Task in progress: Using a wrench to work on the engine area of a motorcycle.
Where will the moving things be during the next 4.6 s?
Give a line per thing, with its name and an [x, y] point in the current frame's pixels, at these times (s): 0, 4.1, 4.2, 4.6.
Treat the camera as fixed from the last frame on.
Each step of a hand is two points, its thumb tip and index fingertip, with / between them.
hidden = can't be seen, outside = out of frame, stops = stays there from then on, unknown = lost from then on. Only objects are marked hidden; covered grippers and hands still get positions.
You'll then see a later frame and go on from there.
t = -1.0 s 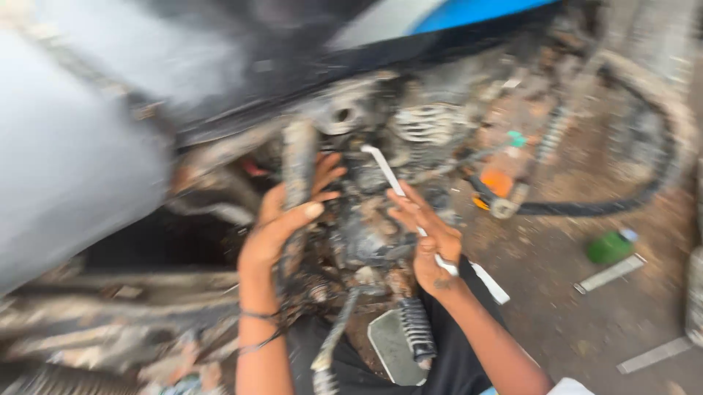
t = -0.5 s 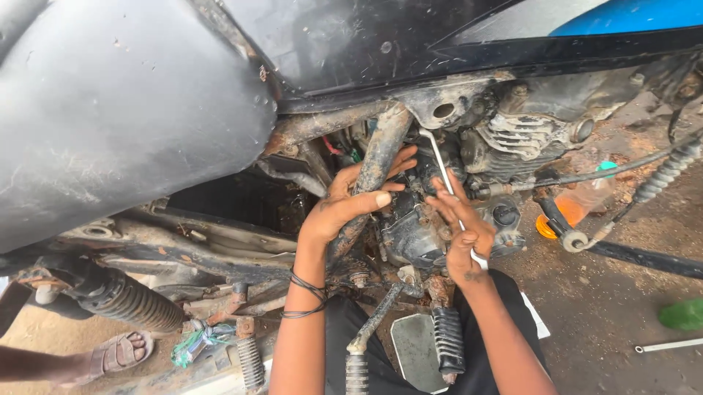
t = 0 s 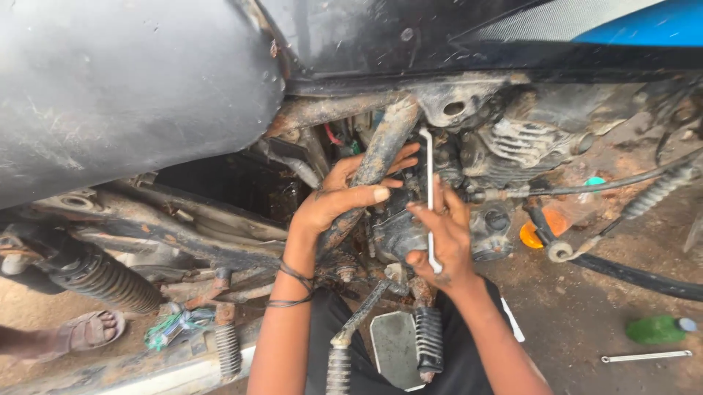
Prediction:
silver offset ring wrench: [429, 200] hidden outside outside
left hand: [378, 195]/[403, 149] [389, 235]/[377, 212] [379, 232]/[369, 219] [356, 215]/[347, 202]

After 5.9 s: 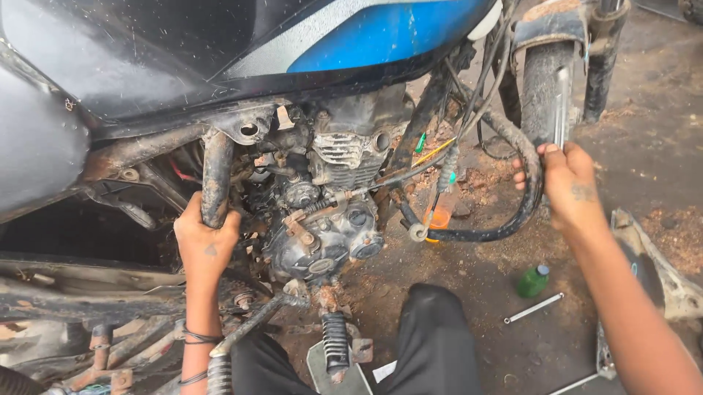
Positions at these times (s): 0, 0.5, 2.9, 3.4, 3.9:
silver offset ring wrench: [560, 124] [577, 139] hidden hidden [361, 222]
left hand: [233, 209]/[222, 205] [249, 203]/[236, 194] unknown

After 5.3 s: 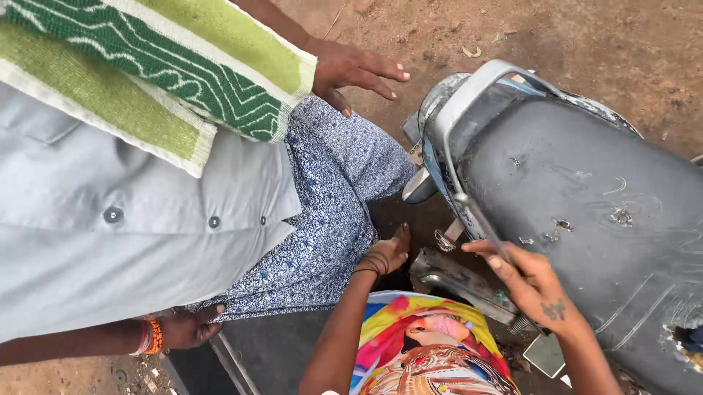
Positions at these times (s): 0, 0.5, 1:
silver offset ring wrench: [493, 241] [543, 266] [584, 287]
left hand: [404, 254]/[398, 245] [386, 203]/[415, 168] [343, 210]/[339, 188]

